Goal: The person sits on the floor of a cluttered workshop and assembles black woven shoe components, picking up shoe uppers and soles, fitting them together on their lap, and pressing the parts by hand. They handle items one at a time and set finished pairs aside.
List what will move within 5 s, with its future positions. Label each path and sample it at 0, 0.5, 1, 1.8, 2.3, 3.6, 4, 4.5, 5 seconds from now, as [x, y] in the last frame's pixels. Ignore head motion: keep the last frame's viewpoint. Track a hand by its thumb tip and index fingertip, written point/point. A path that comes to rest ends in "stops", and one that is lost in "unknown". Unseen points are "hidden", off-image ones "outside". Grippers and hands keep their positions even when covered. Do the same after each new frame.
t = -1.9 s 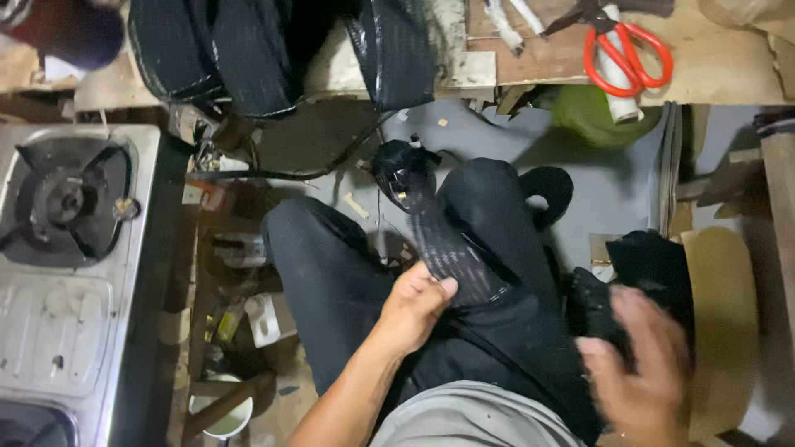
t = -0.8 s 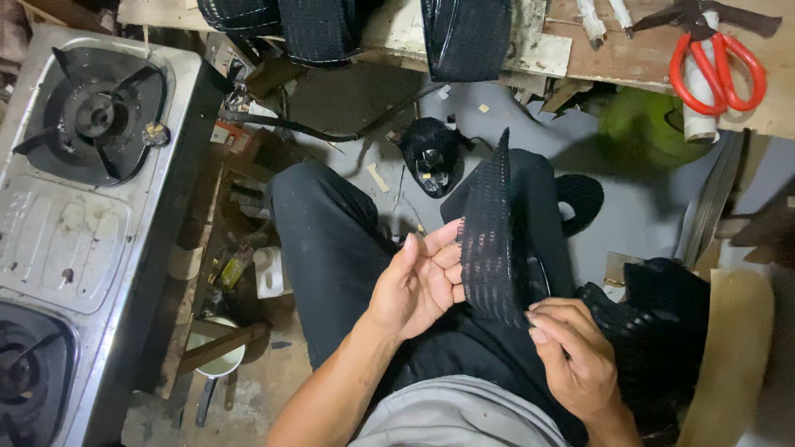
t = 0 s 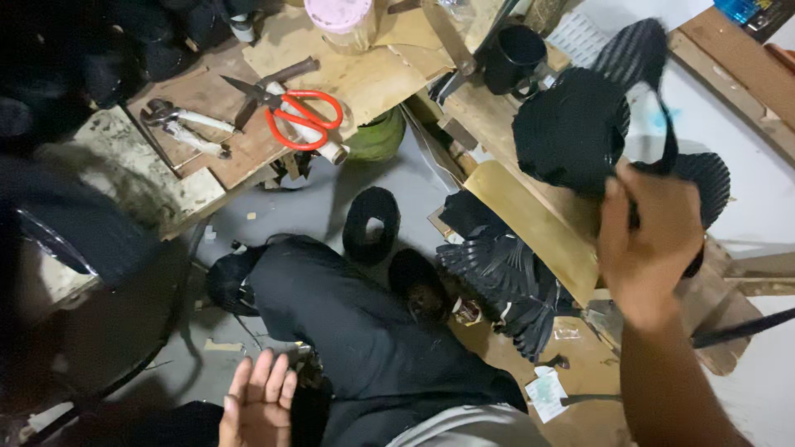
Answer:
black woven shoe upper: [640, 99] [564, 109] hidden hidden hidden hidden hidden hidden hidden
black woven shoe upper: [77, 226] [77, 226] [77, 226] [92, 267] [221, 362] [215, 312] [209, 316] [548, 133] [600, 113]
black woven shoe upper: hidden hidden hidden hidden [212, 368] [193, 374] [188, 375] [244, 386] [255, 385]
left hand: [225, 397]/[248, 361] [241, 396]/[259, 359] [252, 362]/[268, 331] [241, 372]/[245, 337] [210, 368]/[221, 347] [226, 398]/[200, 353] [227, 398]/[212, 354] [265, 415]/[246, 378] [277, 415]/[258, 380]
right hand: [614, 190]/[622, 179] [570, 150]/[571, 140] [425, 207]/[421, 176] [211, 242]/[176, 209] [329, 319]/[312, 288] [308, 331]/[302, 322] [311, 341]/[304, 327] [560, 238]/[566, 214] [597, 153]/[603, 140]

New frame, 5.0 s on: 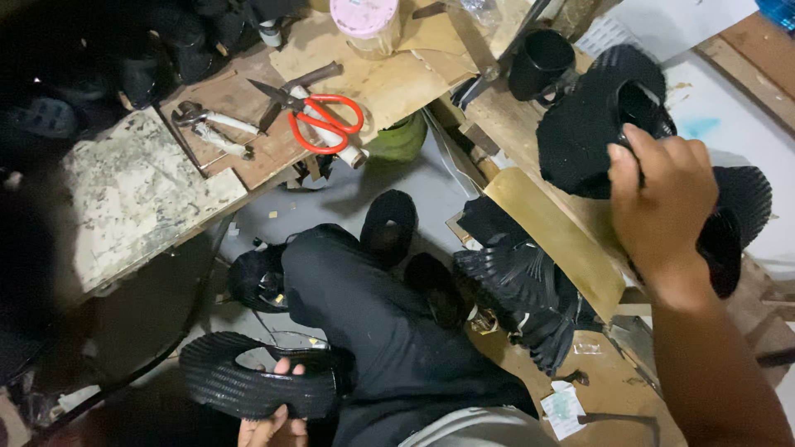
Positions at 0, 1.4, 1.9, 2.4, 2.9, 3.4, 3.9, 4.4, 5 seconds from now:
black woven shoe upper: [621, 114] [601, 126] [602, 128] [598, 126] hidden hidden hidden hidden hidden
black woven shoe upper: [261, 377] [263, 372] [269, 368] [265, 369] [269, 341] [271, 334] [303, 361] [284, 376] [289, 348]
left hand: [281, 409]/[264, 373] [284, 402]/[274, 364] [290, 401]/[279, 364] [288, 402]/[280, 365] [285, 374]/[291, 341] [227, 378]/[248, 335] [252, 404]/[242, 397] [174, 422]/[201, 372] [201, 385]/[236, 340]
right hand: [617, 157]/[624, 143] [653, 142]/[657, 127] [589, 166]/[598, 155] [575, 179]/[593, 151] [513, 203]/[527, 167] [351, 365]/[339, 344] [388, 362]/[352, 353] [388, 371]/[364, 363] [378, 294]/[361, 297]

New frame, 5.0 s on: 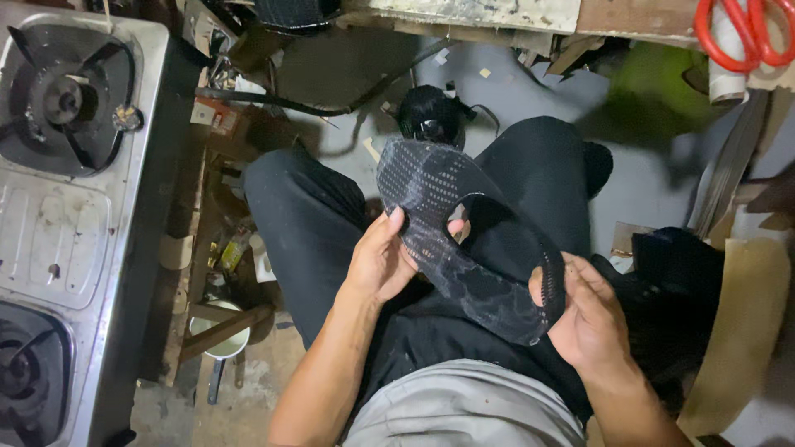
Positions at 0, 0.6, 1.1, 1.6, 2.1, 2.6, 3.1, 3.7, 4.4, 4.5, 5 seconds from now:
black woven shoe upper: [466, 242] [467, 244] outside [737, 270] [597, 187] [585, 183] [583, 178] [581, 173] hidden hidden hidden
black woven shoe upper: [430, 117] [430, 117] [430, 117] [430, 117] [430, 117] [430, 117] [430, 117] [430, 117] [430, 117] [430, 117] [481, 121]
left hand: [396, 209]/[438, 195] [395, 210]/[435, 197] [380, 233]/[406, 213] [435, 266]/[444, 238] [445, 282]/[450, 256] [411, 276]/[422, 267] [406, 275]/[419, 265] [409, 274]/[421, 264] [404, 269]/[420, 268] [407, 264]/[426, 262] [413, 258]/[427, 256]
right hand: [574, 272]/[553, 257] [574, 278]/[553, 264] outside [728, 348]/[745, 322] [561, 209]/[562, 191] [539, 210]/[545, 189] [531, 203]/[544, 189] [555, 185]/[559, 178] [553, 154]/[561, 157] [518, 158]/[526, 157] [465, 149]/[466, 147]

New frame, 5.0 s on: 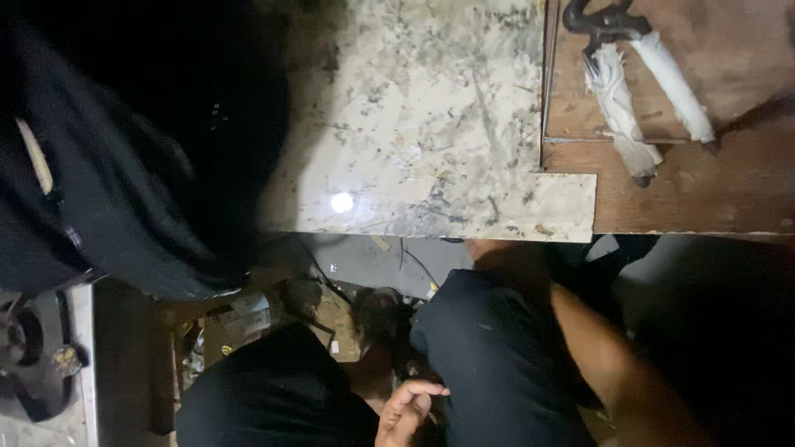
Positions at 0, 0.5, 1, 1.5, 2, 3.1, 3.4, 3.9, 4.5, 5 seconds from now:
black woven shoe upper: [499, 302] outside outside outside outside outside outside outside outside [623, 401]
left hand: [419, 397]/[437, 386] [442, 415]/[441, 387] outside/[366, 419] outside/[392, 441] outside outside/[404, 425] outside/[401, 432] outside/[377, 445] outside/[473, 433] outside/[453, 413]
right hand: [467, 233]/[469, 226] outside outside/[514, 420] outside outside outside/[551, 421] outside outside outside [594, 436]/[594, 419]

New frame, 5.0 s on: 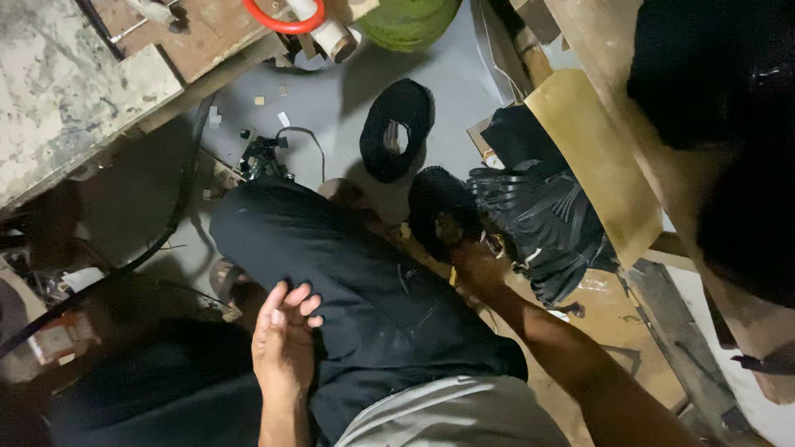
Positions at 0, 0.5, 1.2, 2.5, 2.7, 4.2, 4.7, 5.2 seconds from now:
stack of black woven shoe uppers: outside outside outside outside outside [167, 349] [130, 362] [59, 385]
left hand: [275, 313]/[284, 285] [280, 308]/[287, 284] [282, 298]/[294, 278] outside outside [143, 389]/[172, 321] [156, 390]/[179, 313] [172, 348]/[175, 304]
right hand: [456, 257]/[451, 246] [452, 253]/[446, 235] [425, 219]/[423, 204] [276, 255]/[264, 243] [269, 253]/[261, 243] [302, 254]/[281, 251] [298, 299]/[293, 273] [296, 269]/[294, 252]

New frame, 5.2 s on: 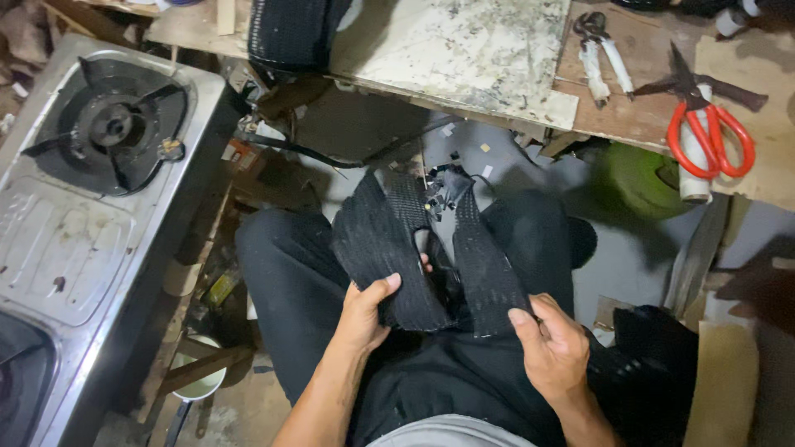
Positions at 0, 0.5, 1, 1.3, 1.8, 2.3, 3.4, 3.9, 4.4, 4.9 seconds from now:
stack of black woven shoe uppers: [388, 255] [382, 248] [351, 229] [354, 228] [397, 235] [390, 251] [410, 301] stops
black woven shoe upper: [484, 261] [454, 298] [434, 316] [431, 337] [468, 315] [484, 328] [532, 356] [526, 351] [534, 351] [534, 350]
left hand: [397, 281]/[411, 255] [399, 271]/[394, 247] [343, 307]/[362, 280] [345, 265]/[365, 251] [407, 281]/[421, 267] [393, 286]/[403, 268] [393, 303]/[403, 288] stops
right hand: [514, 311]/[518, 299] [494, 380]/[473, 352] [504, 401]/[480, 346] [533, 412]/[515, 379] [546, 332]/[527, 315] [571, 345]/[560, 329] [514, 392]/[515, 386] [498, 376]/[502, 375] [509, 375]/[517, 374] [503, 380]/[507, 377]

